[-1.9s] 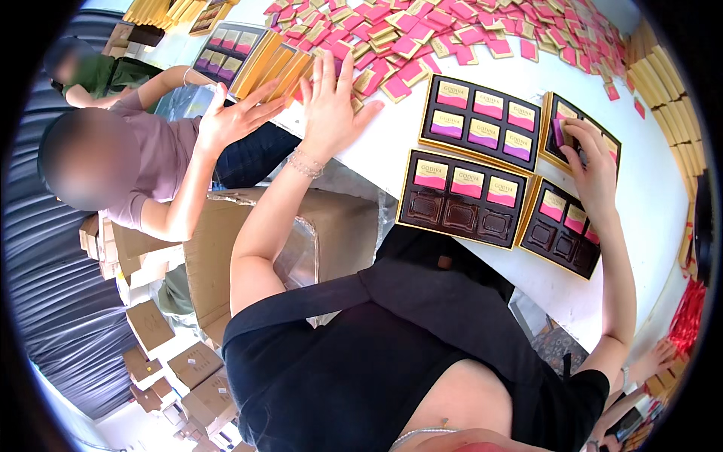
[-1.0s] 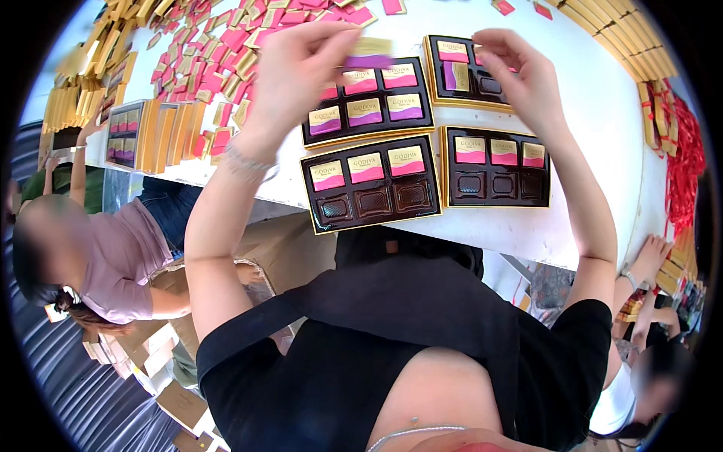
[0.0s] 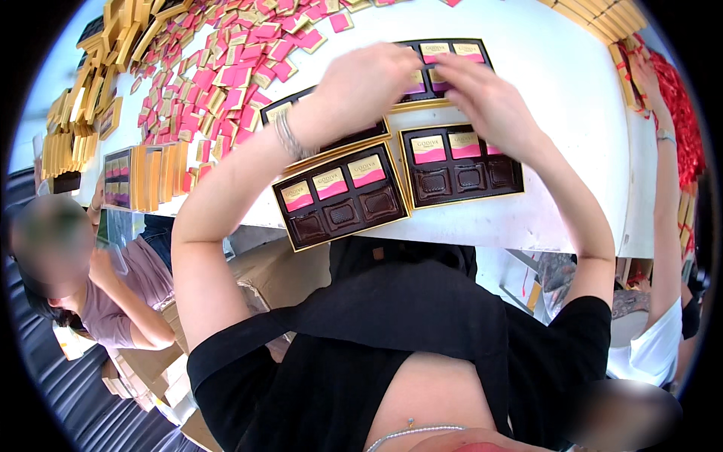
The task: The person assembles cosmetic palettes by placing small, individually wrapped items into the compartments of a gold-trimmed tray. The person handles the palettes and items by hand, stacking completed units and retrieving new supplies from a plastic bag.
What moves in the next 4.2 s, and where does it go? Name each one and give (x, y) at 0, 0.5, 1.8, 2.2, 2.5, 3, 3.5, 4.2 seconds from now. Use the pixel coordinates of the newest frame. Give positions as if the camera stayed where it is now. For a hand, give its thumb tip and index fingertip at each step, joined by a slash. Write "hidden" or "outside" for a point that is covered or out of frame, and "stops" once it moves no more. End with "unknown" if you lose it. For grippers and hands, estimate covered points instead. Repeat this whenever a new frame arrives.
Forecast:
purple and gold wrapped square: hidden hidden hidden (238, 24) (238, 22) (301, 194) (307, 206) (303, 209)
purple and gold wrapped square: hidden hidden hidden (242, 3) (271, 41) (360, 172) (342, 198) (340, 205)
left hand: (415, 89)/(415, 66) (289, 122)/(274, 82) outside (244, 24)/(239, 13) (226, 32)/(229, 14) (293, 216)/(298, 207) (312, 226)/(312, 199) (209, 28)/(211, 12)
right hand: (450, 96)/(443, 69) (460, 84)/(439, 33) outside (251, 3)/outside outside (356, 168)/(350, 164) (364, 210)/(339, 192) (263, 6)/(252, 3)

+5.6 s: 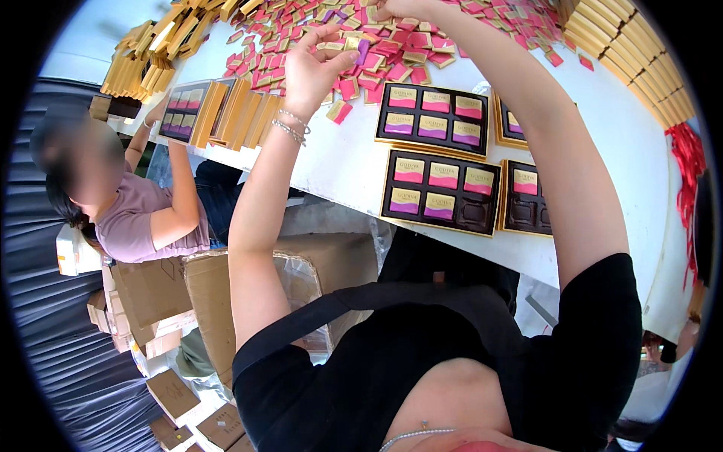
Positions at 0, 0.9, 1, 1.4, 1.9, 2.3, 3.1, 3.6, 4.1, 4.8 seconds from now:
purple and gold wrapped square: (357, 49) (471, 208) (470, 205) (468, 208) stops
purple and gold wrapped square: hidden hidden hidden hidden (307, 37) (319, 37) (538, 213) (537, 199) hidden hidden
purple and gold wrapped square: hidden hidden hidden hidden hidden (331, 25) (561, 207) (556, 202) hidden hidden
left hand: (353, 54)/(342, 34) (471, 198)/(479, 187) (467, 193)/(477, 183) (451, 231)/(474, 211) (302, 37)/(300, 29) (323, 40)/(315, 33) (545, 210)/(542, 206) (526, 236)/(544, 218) (349, 258)/(347, 223) (333, 311)/(323, 290)
right hand: (371, 17)/(368, 10) (523, 199)/(524, 185) (525, 198)/(528, 182) (504, 239)/(508, 205) (426, 42)/(412, 32) (328, 25)/(323, 23) (567, 209)/(559, 202) (544, 238)/(557, 204) (571, 239)/(570, 213) (468, 250)/(453, 223)

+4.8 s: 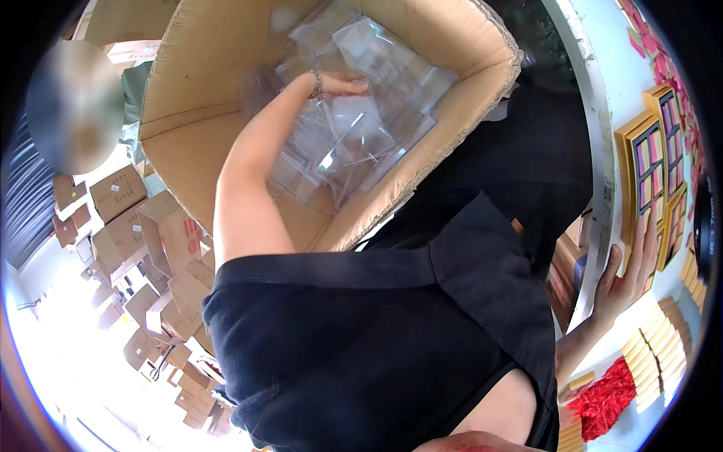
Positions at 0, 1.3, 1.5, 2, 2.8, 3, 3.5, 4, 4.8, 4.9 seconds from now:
bunch of clear plastic lids: (352, 113) (282, 82) (303, 69) (193, 30) hidden hidden hidden hidden hidden hidden
left hand: (364, 110)/(361, 79) (278, 88)/(265, 93) (289, 69)/(263, 80) (188, 79)/(136, 41) unknown
right hand: (623, 242)/(642, 219) (605, 180)/(602, 150) (604, 197)/(605, 169) (640, 264)/(659, 257) unknown

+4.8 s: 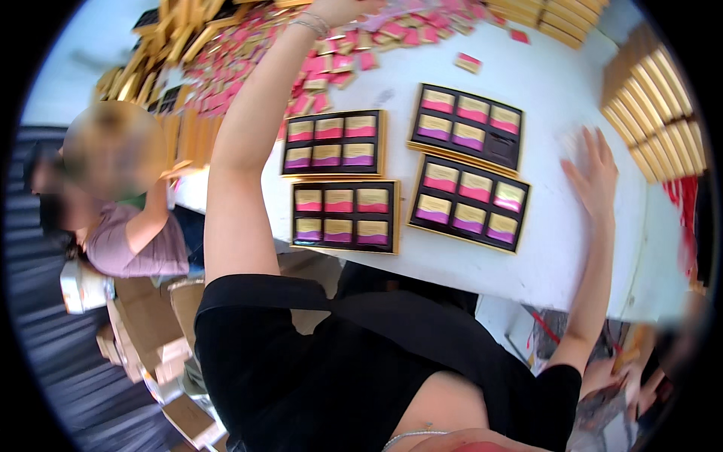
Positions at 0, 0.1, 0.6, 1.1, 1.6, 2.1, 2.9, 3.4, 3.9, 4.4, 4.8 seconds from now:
gold-trimmed six-slot tray: (468, 125) (468, 125) (468, 125) (468, 125) (480, 130) (501, 108) (497, 106) (502, 109) (506, 106) (498, 106) (500, 103)
purple and gold wrapped square: hidden hidden hidden (505, 144) (533, 127) stops
clear plastic lid: (574, 158) (578, 159) (582, 160) (577, 153) (577, 153) (581, 148) (562, 110) (538, 112) (536, 109) (522, 99) (500, 101)
left hand: (378, 11)/(381, 8) (302, 21)/(306, 17) (268, 60)/(271, 48) (493, 129)/(506, 118) (440, 138)/(474, 102) (517, 148)/(543, 114) (521, 147)/(539, 94) (488, 139)/(503, 85) (480, 134)/(500, 84) (440, 134)/(448, 49) (456, 134)/(463, 56)
right hand: (572, 163)/(587, 130) (573, 162)/(588, 129) (580, 163)/(594, 133) (567, 154)/(584, 124) (564, 156)/(583, 128) (566, 154)/(587, 128) (551, 114)/(558, 72) (526, 137)/(531, 91) (503, 132)/(509, 78) (508, 128)/(505, 73) (481, 132)/(466, 85)

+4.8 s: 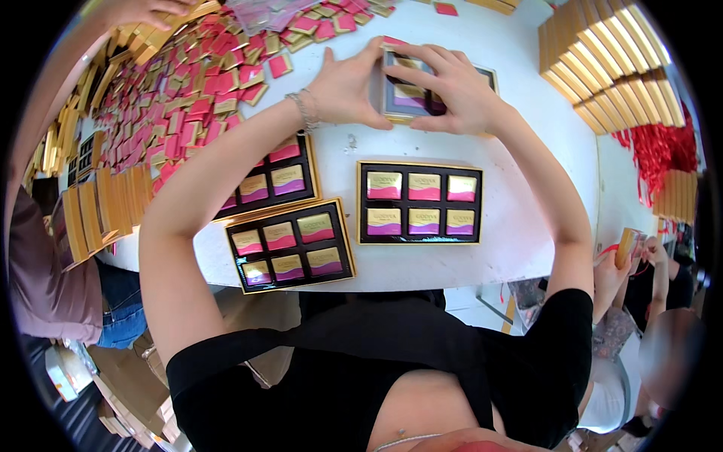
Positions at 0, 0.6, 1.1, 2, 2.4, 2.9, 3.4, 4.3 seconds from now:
gold-trimmed six-slot tray: (260, 175) (260, 175) (260, 175) (289, 144) (283, 135) (449, 77) (493, 70) (493, 70)
bunch of clear plastic lids: (269, 11) outside hidden hidden hidden outside hidden hidden
clear plastic lid: hidden outside (248, 158) (290, 140) (283, 131) (448, 75) (451, 80) (451, 80)
clear plastic lid: hidden hidden hidden hidden hidden outside outside (305, 227)
left hand: (388, 127)/(386, 40) (288, 14)/outside (166, 152)/(180, 132) (277, 181)/(222, 106) (261, 190)/(209, 109) (288, 45)/(291, 2) outside (275, 277)/(213, 217)
right hand: (417, 120)/(393, 72) (356, 16)/outside (318, 180)/(245, 140) (338, 162)/(284, 124) (342, 149)/(275, 117) (463, 121)/(446, 53) (429, 12)/outside (334, 262)/(270, 246)

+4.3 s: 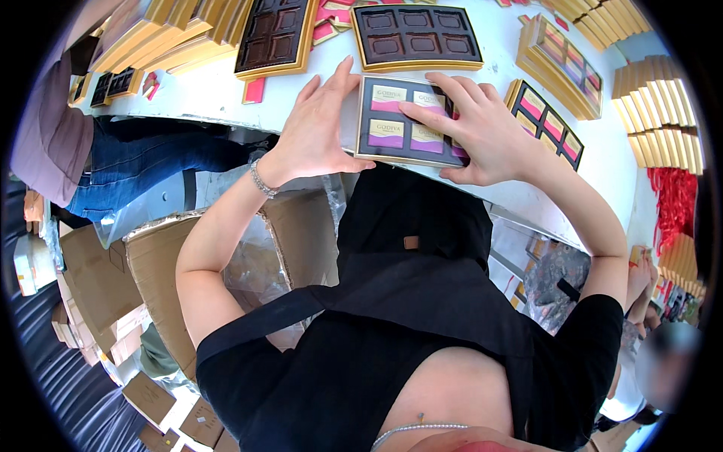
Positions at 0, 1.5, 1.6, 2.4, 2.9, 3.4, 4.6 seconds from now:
gold-trimmed six-slot tray: (549, 77) (549, 77) (549, 77) (549, 77) (549, 77) (549, 77) (594, 85)
gold-trimmed six-slot tray: (564, 62) (564, 62) (564, 62) (564, 62) (564, 62) (564, 62) (599, 77)
gold-trimmed six-slot tray: (420, 122) hidden hidden (607, 66) (607, 66) (607, 66) (614, 72)
gold-trimmed six-slot tray: (546, 127) (546, 127) (546, 127) (541, 125) (541, 126) (602, 43) (622, 55)
clear plastic lid: (420, 120) hidden hidden hidden (608, 59) hidden hidden
clear plastic lid: hidden (598, 137) (608, 133) (537, 124) (535, 124) (600, 40) (620, 53)
left hand: (366, 161)/(348, 57) (568, 97)/(587, 99) (586, 114)/(593, 110) (516, 109)/(504, 74) (509, 116)/(510, 76) (604, 40)/(575, 43) (599, 26)/(608, 47)
right hand: (446, 159)/(405, 108) (599, 145)/(628, 76) (593, 159)/(629, 95) (533, 172)/(542, 109) (535, 169)/(540, 106) (619, 46)/(610, 25) (623, 111)/(611, 104)

